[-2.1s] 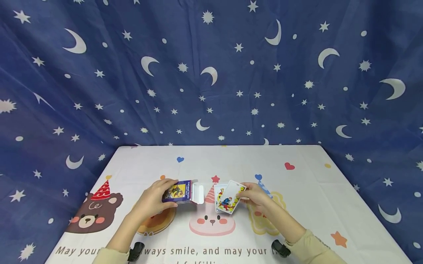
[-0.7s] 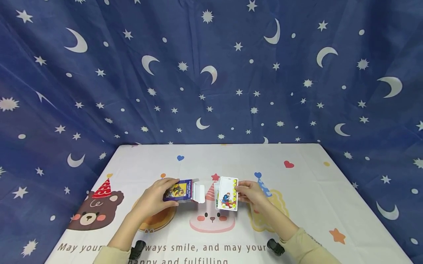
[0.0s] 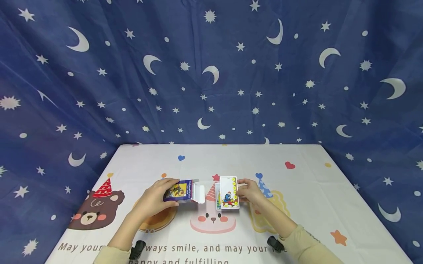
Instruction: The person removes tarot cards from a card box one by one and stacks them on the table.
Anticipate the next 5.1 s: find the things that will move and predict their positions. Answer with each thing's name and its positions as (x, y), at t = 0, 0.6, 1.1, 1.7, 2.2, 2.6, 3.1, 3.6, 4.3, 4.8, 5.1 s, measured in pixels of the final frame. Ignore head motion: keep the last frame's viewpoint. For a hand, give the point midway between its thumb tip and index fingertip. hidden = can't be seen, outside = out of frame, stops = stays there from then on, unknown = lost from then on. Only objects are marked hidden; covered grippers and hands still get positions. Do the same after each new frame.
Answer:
right hand: (236, 188) (235, 189) (234, 191) (232, 194) (232, 194) (232, 194) (233, 193) (232, 188) (229, 185) (218, 183) (218, 183)

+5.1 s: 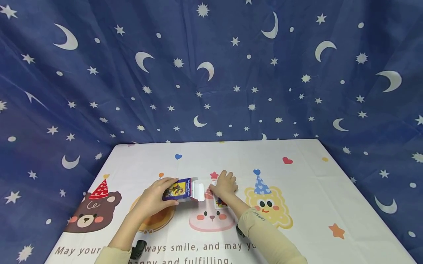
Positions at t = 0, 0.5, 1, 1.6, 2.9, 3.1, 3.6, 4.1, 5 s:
purple tarot card box: (178, 189) (178, 189) (178, 189) (179, 189) (179, 190) (182, 190) (185, 189) (187, 189) (189, 183)
left hand: (178, 190) (177, 190) (177, 190) (178, 190) (179, 191) (181, 190) (184, 191) (187, 191) (188, 183)
right hand: (216, 181) (217, 180) (217, 180) (217, 180) (230, 180) (231, 180) (226, 182) (219, 184) (211, 181)

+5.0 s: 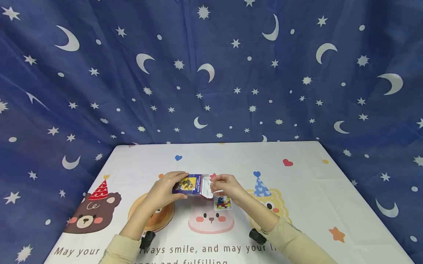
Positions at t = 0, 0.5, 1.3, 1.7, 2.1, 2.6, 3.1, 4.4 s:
purple tarot card box: (189, 184) (191, 183) (190, 184) (190, 184) (186, 184) (183, 185) (181, 185) (178, 186)
tarot card with yellow rainbow: hidden hidden (207, 182) (207, 185) (205, 185) (212, 186) (216, 185) (225, 193)
right hand: (210, 183) (206, 183) (206, 184) (209, 186) (214, 187) (222, 185) (228, 184) (230, 185)

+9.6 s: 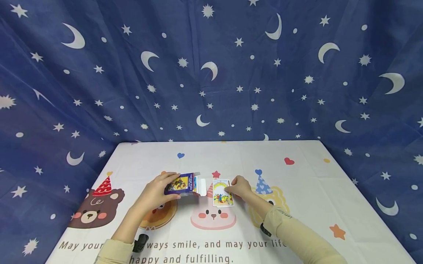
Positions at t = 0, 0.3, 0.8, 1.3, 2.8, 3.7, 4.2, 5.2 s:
purple tarot card box: (180, 183) (180, 183) (180, 183) (181, 183) (191, 187) stops
blue tarot card with cups and dark silhouette: (195, 183) (195, 183) (195, 183) (196, 183) (205, 188) stops
right hand: (229, 188) (229, 188) (229, 188) (230, 189) (223, 183) (212, 185) (208, 187) (207, 189)

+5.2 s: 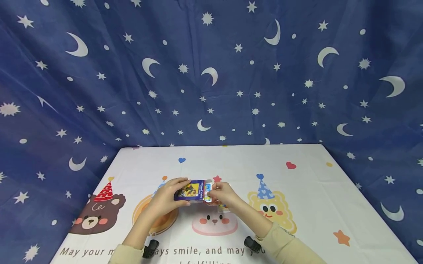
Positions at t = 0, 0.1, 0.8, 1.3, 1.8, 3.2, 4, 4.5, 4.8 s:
purple tarot card box: (190, 190) (189, 190) (188, 187) (186, 187) (183, 187) stops
blue tarot card with cups and dark silhouette: (208, 191) (207, 192) (208, 189) (214, 187) (218, 185) (229, 190) (229, 193) stops
left hand: (190, 192) (189, 192) (188, 189) (185, 188) (183, 189) (182, 190) unknown
right hand: (208, 194) (209, 194) (215, 191) (223, 187) (230, 184) (236, 183) (234, 183) (235, 184) (234, 187)

